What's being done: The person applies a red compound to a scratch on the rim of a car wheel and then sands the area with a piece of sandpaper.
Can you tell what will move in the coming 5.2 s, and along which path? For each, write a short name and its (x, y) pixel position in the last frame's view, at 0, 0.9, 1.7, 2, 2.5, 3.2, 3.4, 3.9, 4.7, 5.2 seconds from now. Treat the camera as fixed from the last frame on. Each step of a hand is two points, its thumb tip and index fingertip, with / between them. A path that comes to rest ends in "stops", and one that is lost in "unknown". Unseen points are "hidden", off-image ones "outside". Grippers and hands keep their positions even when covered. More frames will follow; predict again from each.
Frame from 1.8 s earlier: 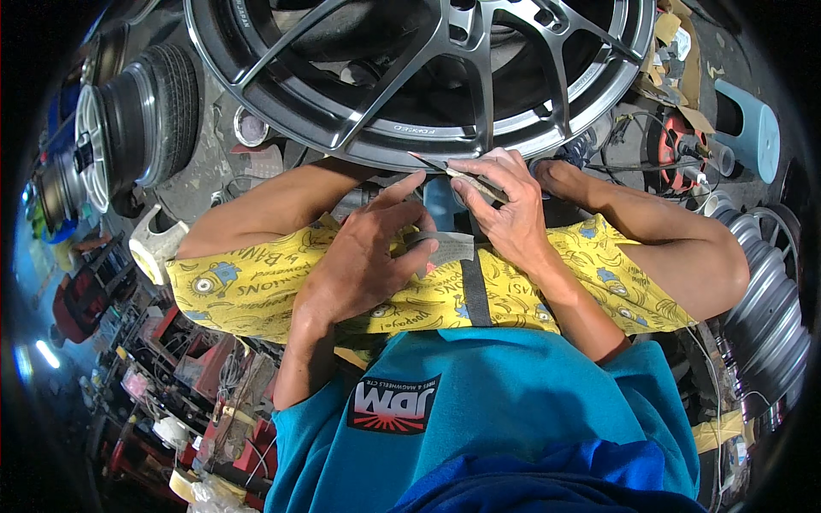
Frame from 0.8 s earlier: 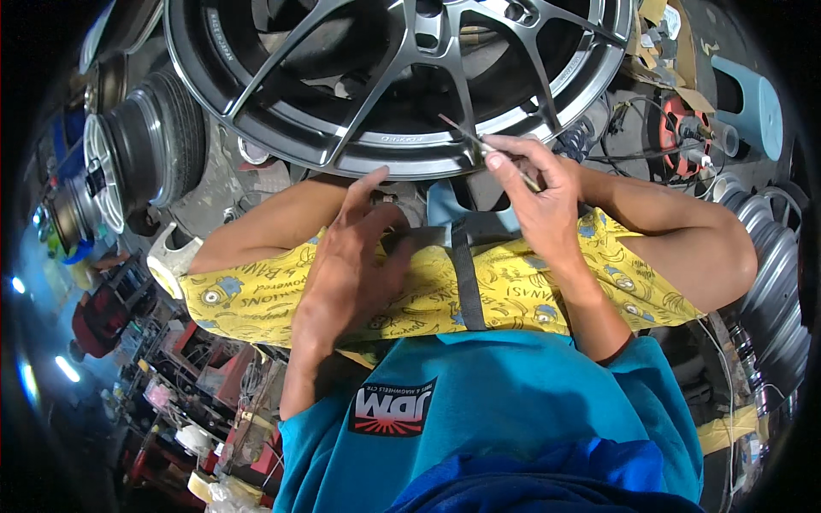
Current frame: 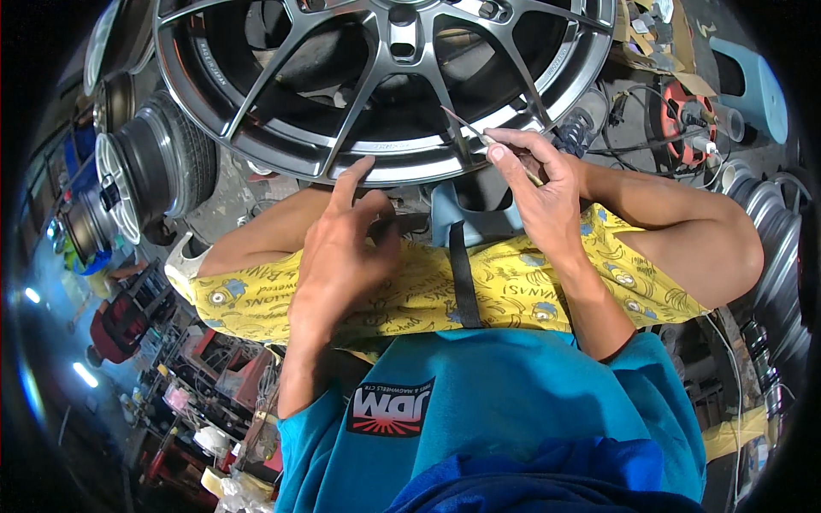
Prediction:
thin metal blade applicator: (491, 144) (628, 108) (579, 67) (577, 67) (577, 68) (574, 70) (573, 70) (579, 113) (539, 152) (553, 146)
grey sandpaper piece with red compound: (403, 224) (456, 231) (519, 224) (519, 224) (516, 224) (515, 225) (514, 224) (488, 155) (478, 141) (477, 143)
left hand: (386, 233)/(384, 215) (467, 243)/(466, 220) (515, 236)/(514, 216) (515, 234)/(515, 214) (513, 234)/(511, 215) (513, 233)/(511, 218) (514, 231)/(511, 216) (473, 159)/(468, 159) (465, 145)/(463, 144) (464, 145)/(463, 143)
right hand: (492, 151)/(488, 136) (616, 113)/(616, 99) (590, 76)/(579, 57) (590, 74)/(579, 57) (588, 74)/(574, 56) (587, 74)/(571, 56) (587, 74)/(572, 57) (608, 124)/(596, 102) (574, 162)/(559, 135) (591, 150)/(576, 125)

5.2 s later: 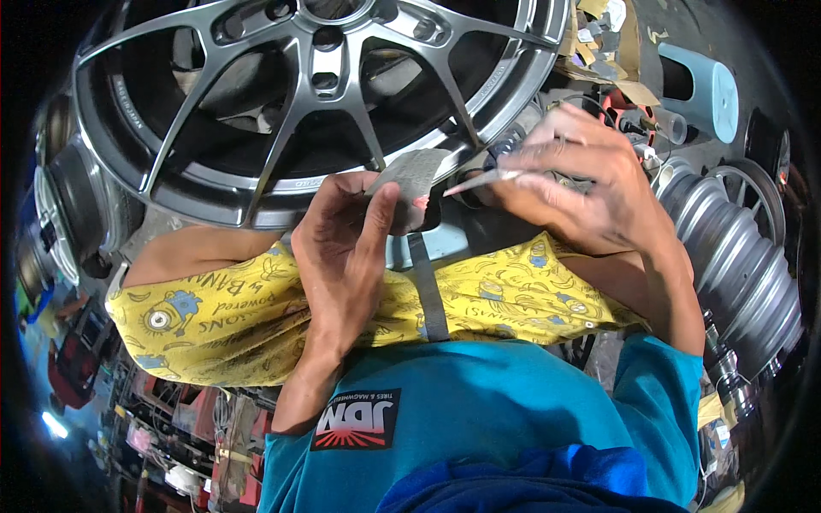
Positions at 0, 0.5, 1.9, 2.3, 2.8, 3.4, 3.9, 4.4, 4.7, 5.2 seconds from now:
thin metal blade applicator: (490, 178) (521, 85) (515, 86) (514, 87) (513, 87) (514, 86) (514, 85) (517, 80) (545, 93) (502, 192)
grey sandpaper piece with red compound: (410, 182) (422, 193) (430, 196) (429, 197) (428, 197) (430, 198) (431, 198) (429, 199) (430, 197) (405, 180)
left hand: (397, 187)/(395, 181) (404, 200)/(400, 193) (407, 202)/(401, 195) (410, 203)/(403, 196) (411, 202)/(403, 196) (412, 204)/(405, 198) (414, 205)/(407, 197) (410, 205)/(403, 198) (411, 204)/(409, 199) (394, 186)/(391, 174)
right hand: (530, 180)/(516, 156) (539, 96)/(529, 76) (528, 94)/(517, 75) (528, 95)/(517, 76) (529, 94)/(518, 74) (528, 93)/(517, 75) (529, 92)/(519, 74) (535, 87)/(525, 71) (566, 105)/(566, 95) (531, 202)/(527, 180)

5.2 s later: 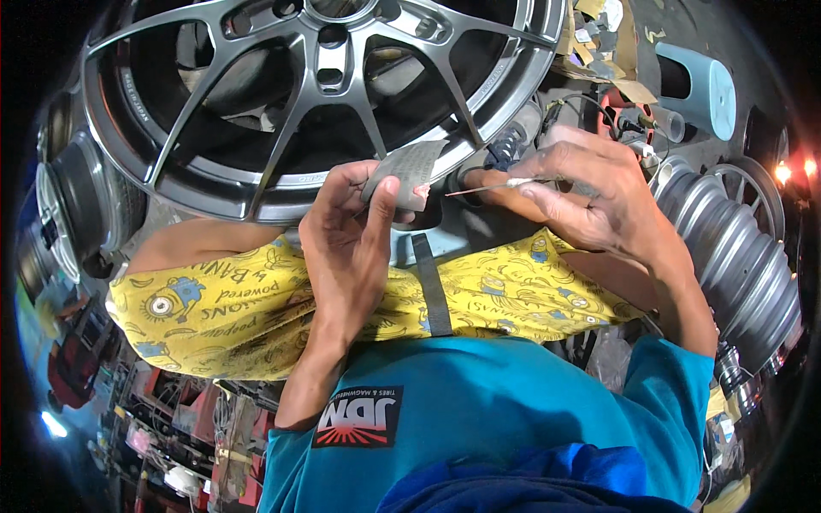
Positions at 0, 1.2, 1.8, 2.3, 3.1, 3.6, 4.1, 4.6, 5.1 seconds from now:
thin metal blade applicator: (503, 185) (503, 153) (520, 86) (519, 86) (519, 87) (518, 87) (519, 84) (520, 81) (546, 111)
right hand: (531, 194)/(527, 173) (532, 159)/(523, 141) (532, 95)/(528, 76) (530, 96)/(522, 77) stops

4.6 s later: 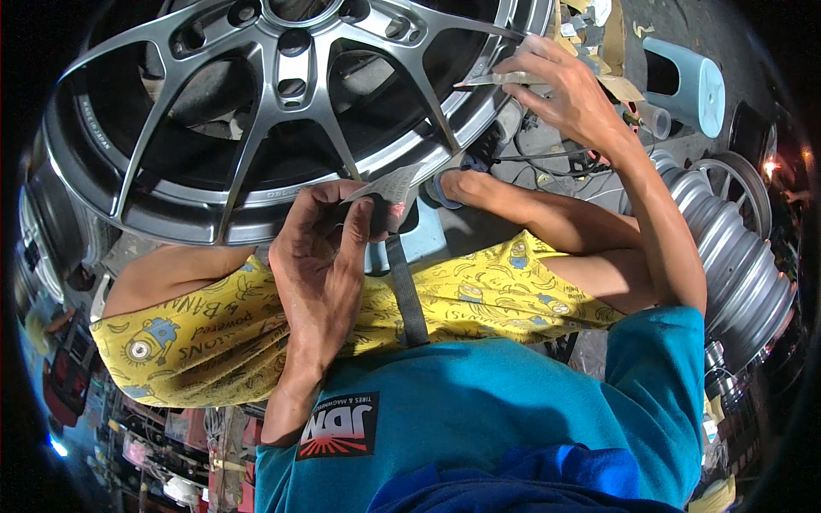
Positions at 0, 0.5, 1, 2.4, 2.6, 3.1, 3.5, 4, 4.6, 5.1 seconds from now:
thin metal blade applicator: (500, 80) (528, 110) (480, 127) (481, 139) (480, 138) (549, 139) (504, 197) (488, 207) (503, 125) (492, 152)
grey sandpaper piece with red compound: (387, 192) (392, 199) (390, 198) (395, 200) (394, 201) (404, 210) (409, 233) (410, 246) (429, 243) (426, 241)
left hand: (367, 202)/(366, 192) (369, 206)/(369, 194) (368, 206)/(366, 192) (373, 209)/(371, 194) (373, 209)/(371, 196) (389, 213)/(390, 202) (396, 232)/(398, 218) (402, 237)/(405, 224) (413, 243)/(412, 229) (408, 241)/(409, 232)
right hand: (514, 88)/(510, 70) (531, 128)/(527, 99) (498, 116)/(470, 99) (489, 144)/(483, 121) (488, 144)/(482, 122) (547, 146)/(546, 130) (468, 220)/(458, 203) (450, 228)/(444, 212) (513, 60)/(479, 94) (483, 72)/(464, 98)

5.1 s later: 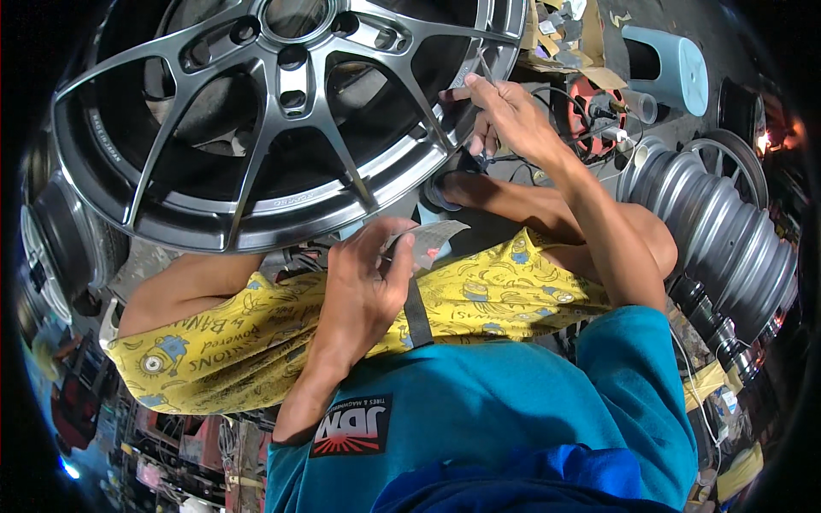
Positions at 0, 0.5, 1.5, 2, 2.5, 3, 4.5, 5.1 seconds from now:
thin metal blade applicator: (485, 151) hidden hidden (513, 106) (500, 104) (494, 101) (524, 128) (363, 265)
grey sandpaper piece with red compound: (428, 240) (427, 237) (428, 238) (437, 242) (435, 241) (434, 240) (451, 271) (64, 345)
left hand: (411, 241)/(411, 234) (409, 237)/(409, 232) (407, 236)/(410, 230) (416, 240)/(416, 233) (411, 237)/(412, 230) (412, 237)/(412, 232) (427, 268)/(432, 257) (78, 365)/(74, 344)
right hand: (468, 75)/(454, 103) (525, 55)/(523, 108) (484, 63)/(487, 113) (456, 94)/(510, 94) (448, 104)/(501, 94) (447, 102)/(492, 84) (480, 114)/(491, 117) (352, 266)/(365, 255)

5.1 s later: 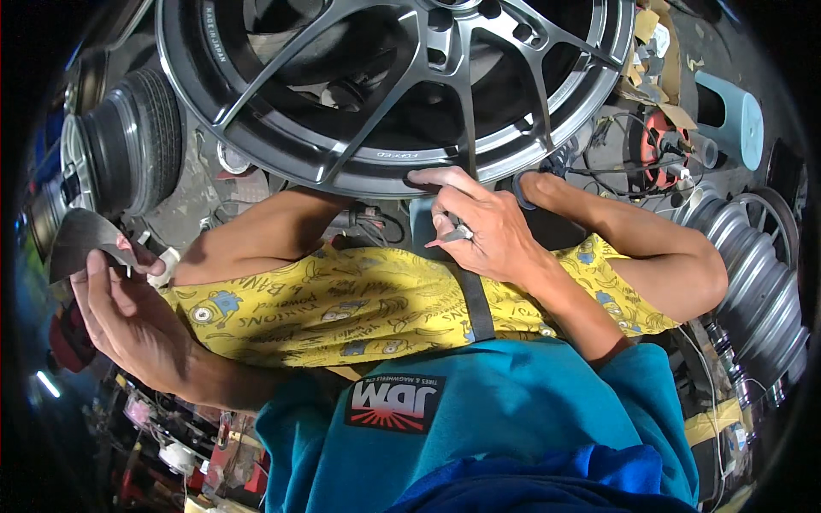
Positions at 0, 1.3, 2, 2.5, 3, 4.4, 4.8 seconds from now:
thin metal blade applicator: (452, 236) (426, 237) (422, 235) (443, 242) (418, 234) (440, 232) (492, 201)
grey sandpaper piece with red compound: (90, 244) (110, 234) (109, 234) (110, 240) (109, 233) (118, 194) (374, 262)
left hand: (100, 270)/(102, 247) (112, 268)/(109, 249) (111, 278)/(110, 250) (111, 272)/(109, 249) (107, 271)/(107, 242) (112, 219)/(115, 219) (348, 253)/(354, 246)
right hand: (439, 235)/(456, 226) (411, 244)/(439, 223) (410, 238)/(437, 220) (434, 237)/(446, 223) (418, 229)/(422, 212) (441, 238)/(446, 215) (496, 218)/(496, 193)

